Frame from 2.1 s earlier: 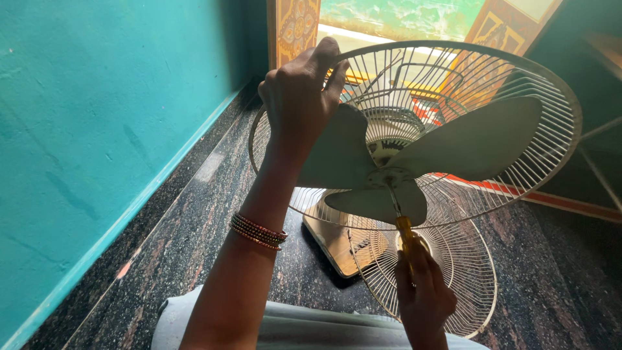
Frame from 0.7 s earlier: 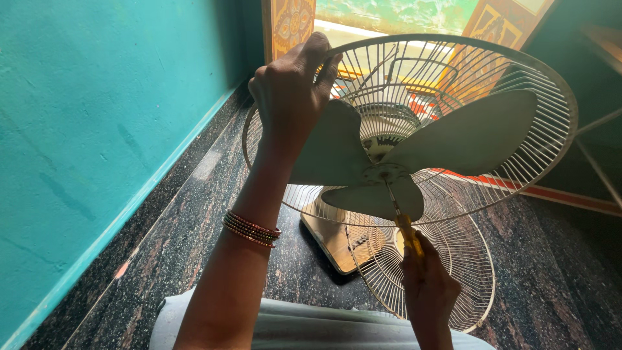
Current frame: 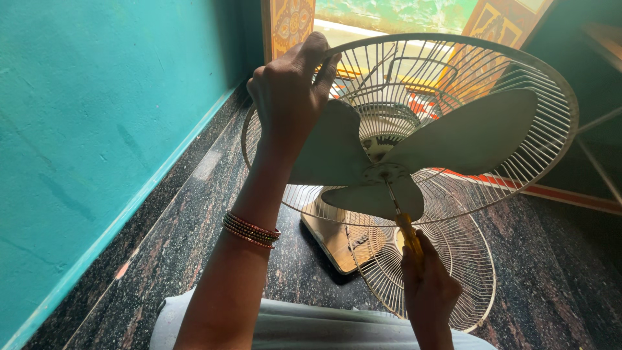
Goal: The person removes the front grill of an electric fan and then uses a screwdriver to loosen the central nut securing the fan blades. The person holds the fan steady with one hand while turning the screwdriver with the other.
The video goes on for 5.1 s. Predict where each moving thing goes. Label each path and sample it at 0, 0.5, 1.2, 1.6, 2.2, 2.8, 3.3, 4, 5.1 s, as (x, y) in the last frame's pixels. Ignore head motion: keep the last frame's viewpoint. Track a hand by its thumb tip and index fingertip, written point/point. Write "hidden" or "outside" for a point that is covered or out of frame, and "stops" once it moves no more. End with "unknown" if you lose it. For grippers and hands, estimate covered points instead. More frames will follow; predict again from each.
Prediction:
right hand: (407, 252)/(423, 233) (405, 252)/(422, 234) (402, 250)/(420, 231) (394, 250)/(414, 232) (413, 247)/(382, 241) (396, 243)/(390, 236) (416, 240)/(430, 222) (414, 241)/(430, 221) (413, 244)/(430, 229)

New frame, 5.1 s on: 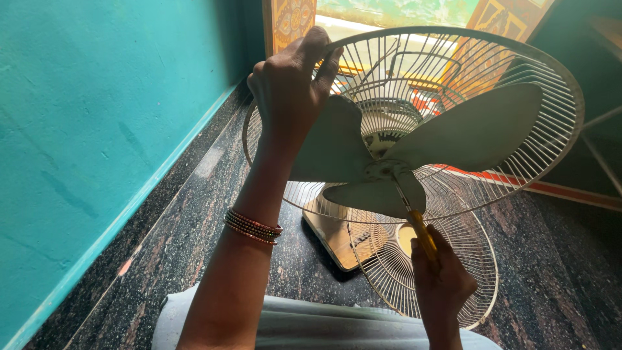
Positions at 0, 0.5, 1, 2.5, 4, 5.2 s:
yellow-handled screwdriver: (416, 221) (418, 228) (417, 226) (414, 225) (404, 228) (409, 237)
right hand: (415, 242)/(433, 227) (417, 247)/(437, 233) (415, 245)/(433, 231) (412, 247)/(431, 231) (422, 242)/(390, 246) (412, 246)/(402, 239)

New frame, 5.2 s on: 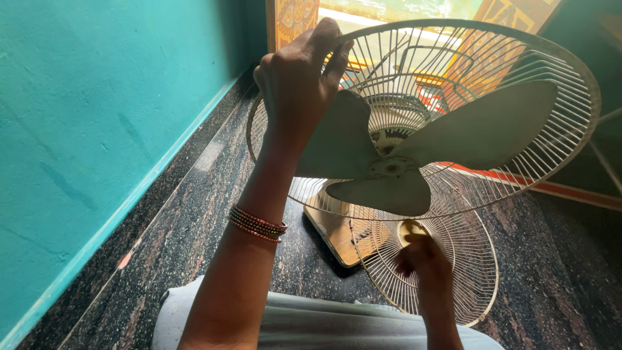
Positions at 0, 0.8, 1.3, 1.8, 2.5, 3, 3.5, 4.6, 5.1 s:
yellow-handled screwdriver: (412, 234) (531, 162) (540, 160) (526, 169) (501, 187) (489, 194) (476, 201) (471, 222) (476, 175)
left hand: (349, 41)/(334, 36) (350, 41)/(335, 33) (356, 39)/(334, 35) (365, 41)/(333, 40) (364, 39)/(333, 41) (362, 38)/(334, 41) (364, 38)/(334, 36) (380, 55)/(337, 21) (381, 57)/(335, 25)
right hand: (415, 244)/(404, 236) (510, 145)/(536, 143) (519, 149)/(528, 143) (507, 160)/(507, 176) (481, 179)/(484, 185) (467, 186)/(474, 185) (454, 195)/(459, 191) (453, 210)/(463, 206) (462, 165)/(478, 156)

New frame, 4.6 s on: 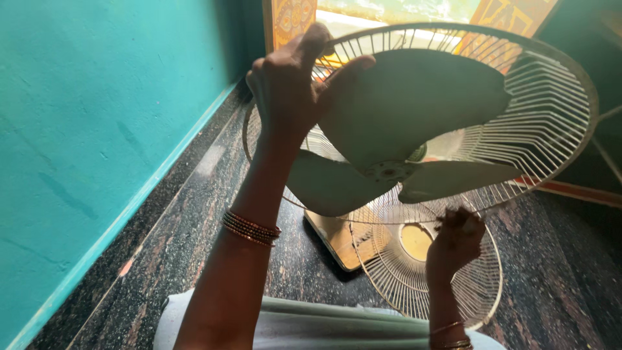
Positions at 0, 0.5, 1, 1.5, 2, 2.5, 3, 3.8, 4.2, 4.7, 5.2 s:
yellow-handled screwdriver: (468, 224) (470, 177) (468, 184) (433, 201) (415, 208) (414, 209) (416, 217) (427, 219) (433, 223) (439, 229) (427, 227)
left hand: (369, 62)/(326, 30) (370, 64)/(324, 34) (376, 78)/(326, 35) (364, 64)/(322, 30) (374, 77)/(325, 41) (374, 74)/(325, 38) (373, 74)/(324, 38) stops
right hand: (451, 212)/(460, 208) (456, 167)/(472, 158) (454, 176)/(463, 175) (423, 197)/(422, 201) (402, 202)/(406, 217) (400, 205)/(404, 210) (401, 217)/(406, 210) (428, 229)/(435, 223) (432, 233)/(445, 226) (439, 240)/(453, 232) (428, 240)/(442, 230)

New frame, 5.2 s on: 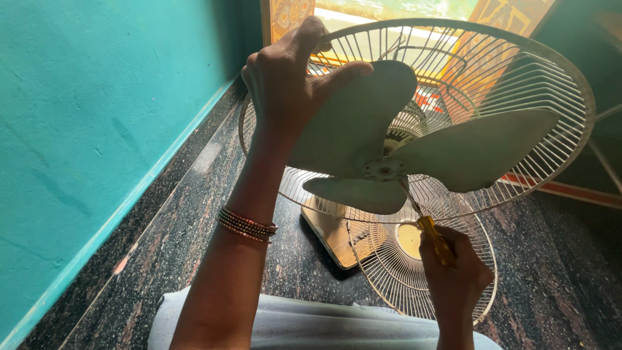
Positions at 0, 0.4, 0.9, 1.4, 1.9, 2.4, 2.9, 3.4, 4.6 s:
yellow-handled screwdriver: (427, 226) (426, 225) (424, 224) (412, 225) (417, 224) (421, 219) stops
left hand: (370, 67)/(322, 20) (371, 68)/(323, 20) (369, 68)/(322, 17) (369, 66)/(321, 19) (366, 63)/(319, 34) (366, 65)/(319, 36) (366, 67)/(320, 23) (366, 67)/(319, 31) (365, 68)/(321, 30)
right hand: (428, 238)/(441, 228) (425, 235)/(440, 226) (425, 236)/(436, 229) (412, 234)/(416, 231) (427, 231)/(414, 227) (418, 237)/(432, 225) (414, 234)/(430, 223) (412, 232)/(426, 220) (412, 230)/(424, 218)

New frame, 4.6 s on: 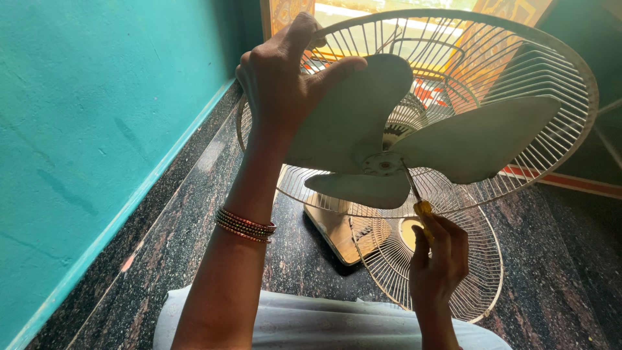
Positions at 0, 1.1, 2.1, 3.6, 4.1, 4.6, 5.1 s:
yellow-handled screwdriver: (424, 211) (409, 213) (418, 211) (390, 213) stops
left hand: (364, 62)/(318, 25) (365, 59)/(319, 27) (365, 59)/(317, 21) (367, 60)/(321, 24) (367, 60)/(317, 7) stops
right hand: (414, 227)/(427, 215) (396, 229)/(404, 223) (441, 225)/(421, 209) (385, 234)/(388, 218) stops

